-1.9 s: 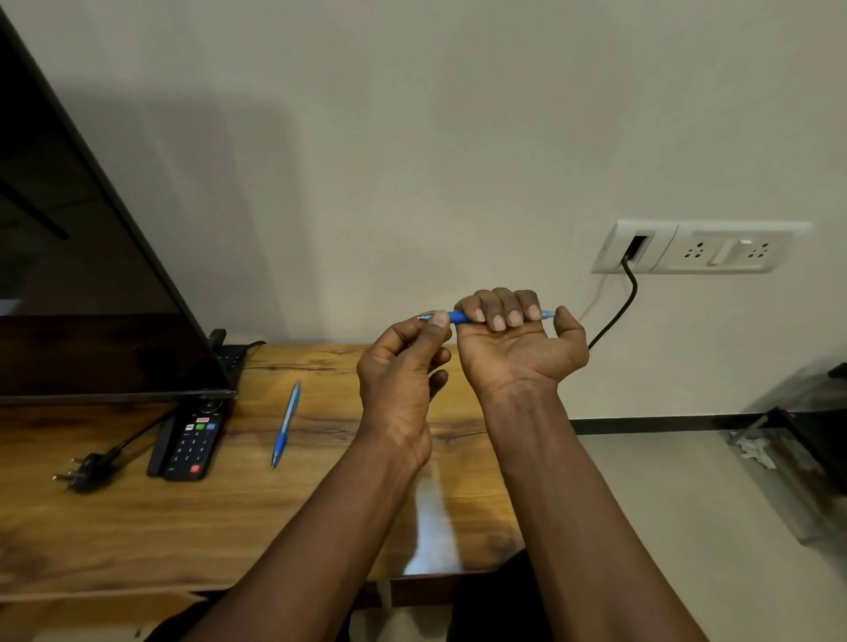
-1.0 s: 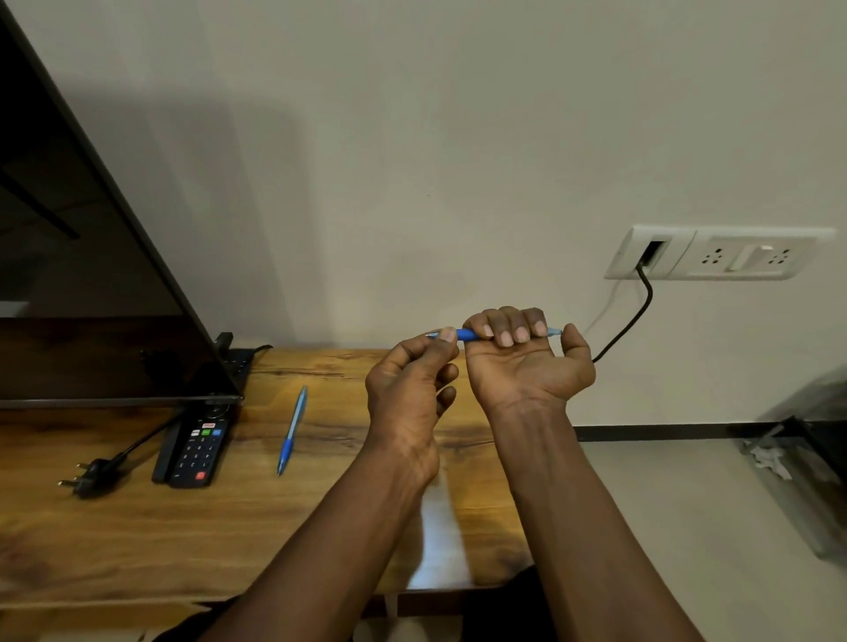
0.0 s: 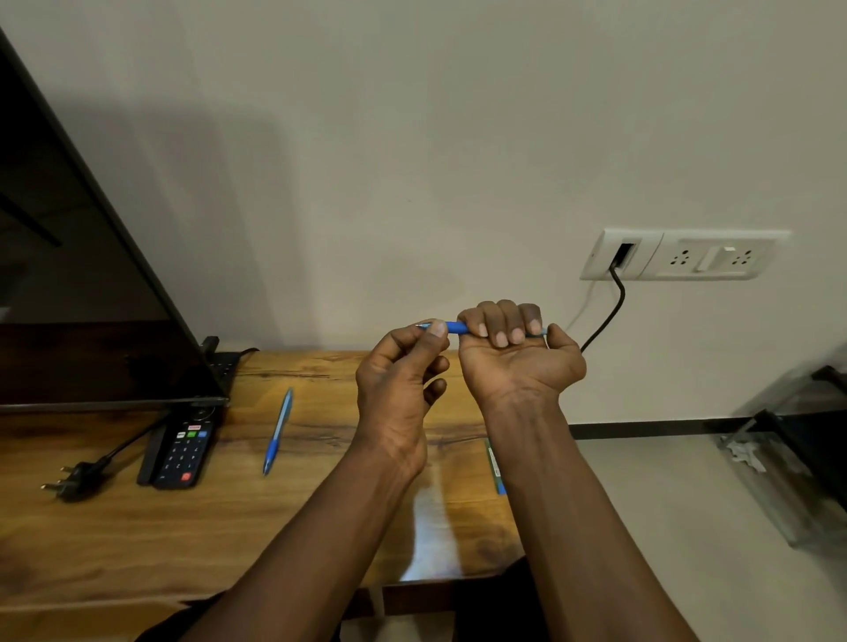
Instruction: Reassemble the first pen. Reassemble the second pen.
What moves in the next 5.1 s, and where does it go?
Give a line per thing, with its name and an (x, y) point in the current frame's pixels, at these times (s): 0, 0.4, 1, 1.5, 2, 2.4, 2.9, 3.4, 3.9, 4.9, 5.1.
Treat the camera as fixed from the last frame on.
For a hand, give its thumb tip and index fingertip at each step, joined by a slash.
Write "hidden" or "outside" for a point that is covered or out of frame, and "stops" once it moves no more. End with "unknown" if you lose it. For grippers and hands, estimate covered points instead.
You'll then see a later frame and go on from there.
blue mechanical pencil: (482, 328) (484, 329) (488, 330) (489, 331) (450, 333) (376, 385) (301, 435) (292, 432) (296, 433) (318, 446) (318, 446)
blue mechanical pencil: (381, 478) (381, 478) (381, 478) (381, 478) (381, 478) (381, 478) (381, 478) (384, 460) (384, 456) (406, 374) (432, 344)
left hand: (447, 329)/(444, 330) (449, 329)/(444, 332) (433, 322)/(444, 326) (432, 325)/(448, 331) (394, 333)/(404, 336) (364, 413)/(362, 414) (298, 462)/(291, 470) (296, 467)/(278, 454) (305, 457)/(278, 448) (371, 368)/(381, 371) (394, 360)/(399, 359)
right hand: (538, 320)/(530, 328) (542, 318)/(528, 326) (528, 329)/(535, 332) (544, 324)/(536, 331) (511, 298)/(492, 314) (424, 300)/(400, 333) (354, 386)/(370, 384) (381, 454)/(405, 447) (381, 472)/(406, 459) (432, 366)/(428, 376) (464, 325)/(453, 326)

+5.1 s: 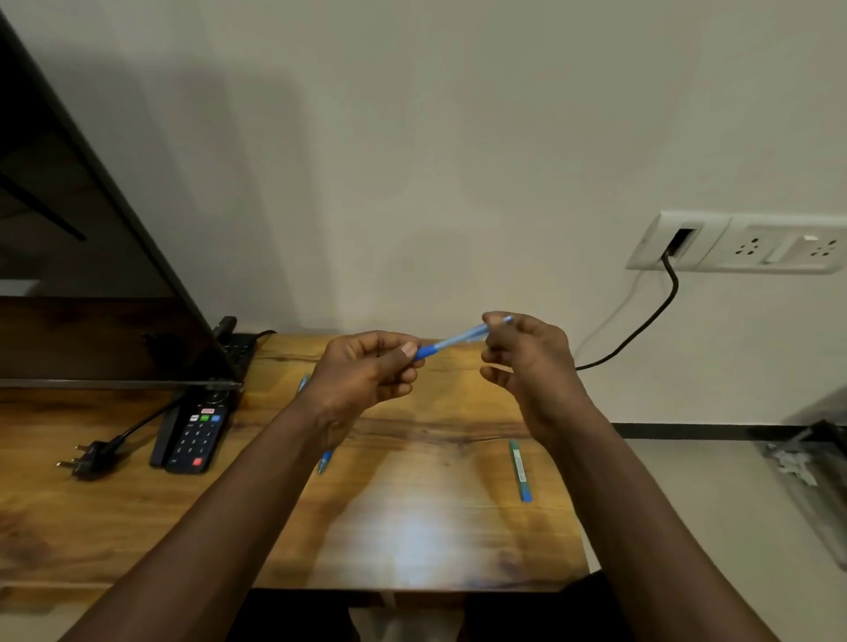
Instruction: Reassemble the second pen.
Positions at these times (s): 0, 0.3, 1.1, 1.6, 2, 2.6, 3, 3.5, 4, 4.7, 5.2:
blue mechanical pencil: (457, 340) (489, 340) (511, 323) (492, 328) (494, 327) (470, 323) (432, 340) (409, 356) (411, 370) (417, 368) (425, 367)
small translucent pencil end cap: hidden hidden hidden hidden hidden (532, 301) hidden hidden hidden (445, 450) (445, 450)
tiny pencil eraser: hidden hidden hidden hidden hidden (523, 301) (483, 320) (458, 341) (461, 359) (469, 354) (481, 352)
left hand: (414, 352)/(419, 351) (453, 355)/(451, 335) (484, 343)/(481, 324) (481, 333)/(480, 335) (479, 327)/(485, 340) (454, 328)/(458, 334) (421, 341)/(424, 349) (402, 356)/(400, 363) (405, 368)/(403, 371) (405, 371)/(405, 373) (414, 371)/(412, 375)
right hand: (493, 317)/(480, 318) (527, 319)/(525, 313) (564, 291)/(542, 287) (543, 302)/(532, 300) (553, 296)/(540, 297) (529, 302)/(521, 302) (501, 331)/(479, 329) (439, 414)/(442, 426) (442, 455)/(442, 454) (468, 355)/(463, 355) (496, 350)/(495, 347)

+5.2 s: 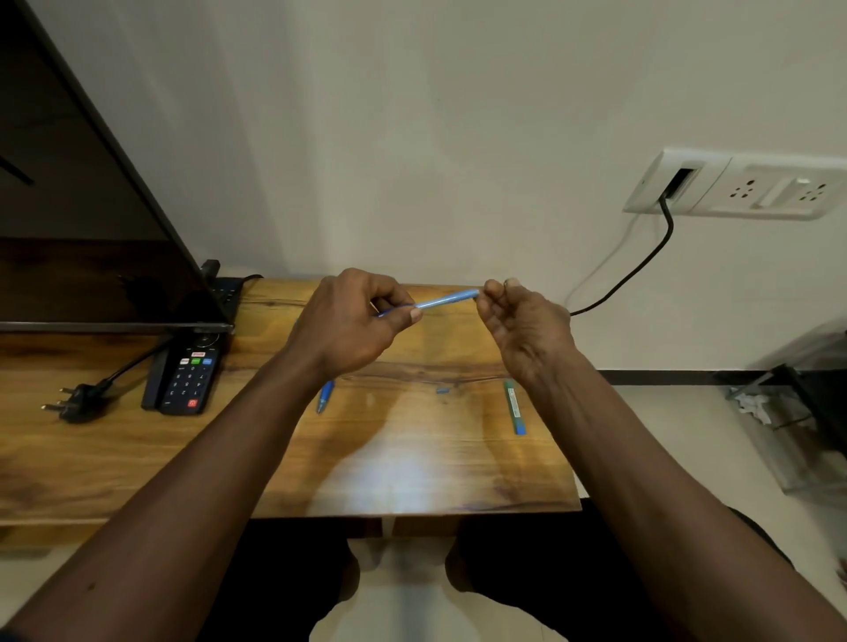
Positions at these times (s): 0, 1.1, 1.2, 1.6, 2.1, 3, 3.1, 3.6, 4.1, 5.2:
blue mechanical pencil: (427, 304) (387, 335) (383, 350) (387, 382) (391, 394) (387, 430) stops
teal pencil lead case: (515, 408) (515, 408) (515, 408) (513, 396) (515, 394) (510, 344) (511, 347) (532, 345) (522, 338) (499, 320)
tiny pencil eraser: (482, 291) (421, 376) (421, 376) (421, 376) (421, 376) hidden hidden hidden hidden hidden
small blue lead case cap: (520, 430) (520, 430) (520, 430) hidden hidden (493, 360) (495, 361) (482, 389) (471, 416) (471, 416)
left hand: (417, 307)/(415, 312) (390, 337)/(383, 348) (389, 351)/(380, 361) (402, 400)/(375, 396) (407, 410)/(371, 364) (493, 358)/(495, 353) (493, 365)/(498, 359) (471, 393)/(481, 388) (478, 356)/(487, 354) (480, 358)/(488, 353)
right hand: (498, 288)/(497, 285) (442, 351)/(433, 353) (464, 346)/(461, 350) (502, 406)/(523, 389) (514, 401)/(517, 378) (501, 343)/(520, 324) (503, 347)/(522, 328) (525, 341)/(539, 334) (516, 333)/(534, 324) (493, 323)/(510, 293)

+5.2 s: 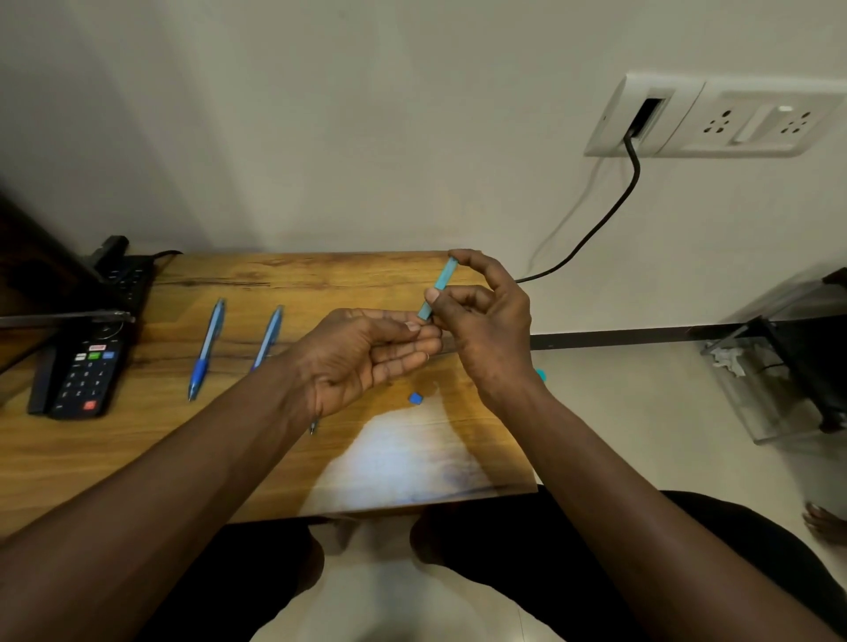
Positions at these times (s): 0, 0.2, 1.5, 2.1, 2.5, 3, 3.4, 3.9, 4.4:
teal pencil lead case: (438, 289) (438, 290) (434, 273) (433, 266) (426, 260) (431, 273) (430, 287) stops
left hand: (417, 334)/(428, 327) (418, 332)/(429, 325) (410, 317)/(431, 306) (405, 314)/(429, 300) (403, 295)/(426, 293) (402, 311)/(427, 300) (405, 319)/(422, 310) (405, 323)/(418, 314) (414, 310)/(422, 320)
right hand: (429, 293)/(449, 256) (431, 292)/(452, 257) (429, 277)/(452, 232) (433, 269)/(456, 225) (433, 260)/(451, 219) (435, 270)/(452, 241) (432, 283)/(446, 263) (433, 284)/(448, 265) (433, 285)/(450, 270)

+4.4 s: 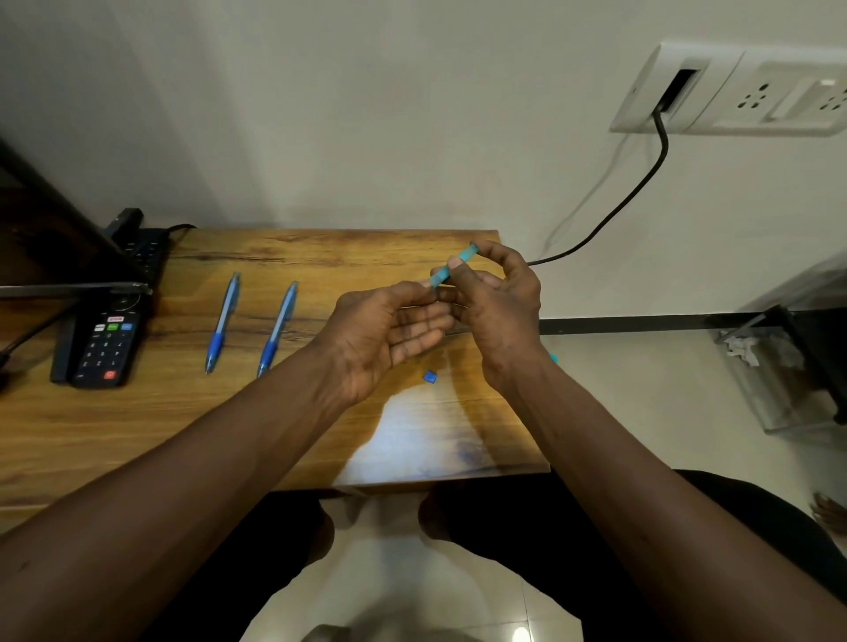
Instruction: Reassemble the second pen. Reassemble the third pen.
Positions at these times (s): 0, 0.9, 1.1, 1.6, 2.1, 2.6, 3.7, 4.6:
teal pencil lead case: (454, 266) (453, 270) (451, 271) (449, 279) (456, 298) (452, 344) (439, 353) (439, 353)
left hand: (432, 286)/(439, 297) (424, 283)/(435, 298) (418, 281)/(432, 300) (402, 272)/(413, 291) (402, 274)/(414, 297) (390, 280)/(402, 299) (292, 273)/(310, 296) (246, 258)/(272, 273)
right hand: (452, 262)/(469, 247) (450, 262)/(470, 249) (452, 261)/(471, 251) (449, 272)/(460, 274) (457, 297)/(448, 299) (447, 334)/(456, 320) (348, 365)/(330, 339) (322, 350)/(313, 345)

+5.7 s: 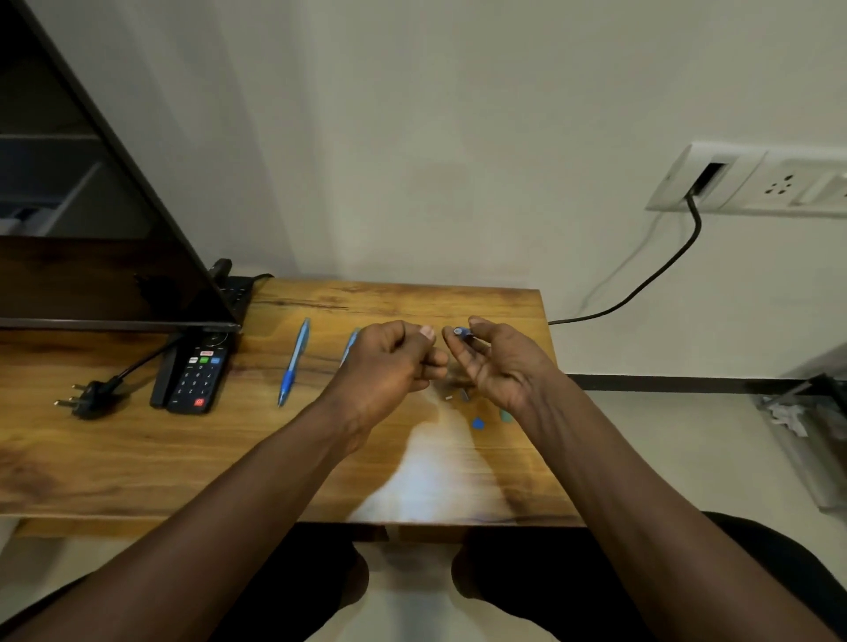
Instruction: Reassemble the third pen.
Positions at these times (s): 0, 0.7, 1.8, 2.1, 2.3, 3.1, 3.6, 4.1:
blue mechanical pencil: (466, 332) (475, 331) (471, 333) (469, 332) (470, 334) (472, 336) (499, 336) (507, 373)
left hand: (426, 325)/(440, 347) (440, 328)/(449, 348) (434, 325)/(439, 345) (437, 317)/(438, 330) (441, 314)/(439, 325) (467, 312)/(467, 315) (468, 311)/(472, 308) (503, 395)/(496, 381)
right hand: (463, 329)/(463, 324) (479, 329)/(480, 320) (480, 327)/(491, 318) (473, 323)/(495, 315) (469, 329)/(471, 322) (475, 343)/(464, 310) (486, 333)/(490, 321) (500, 356)/(509, 355)

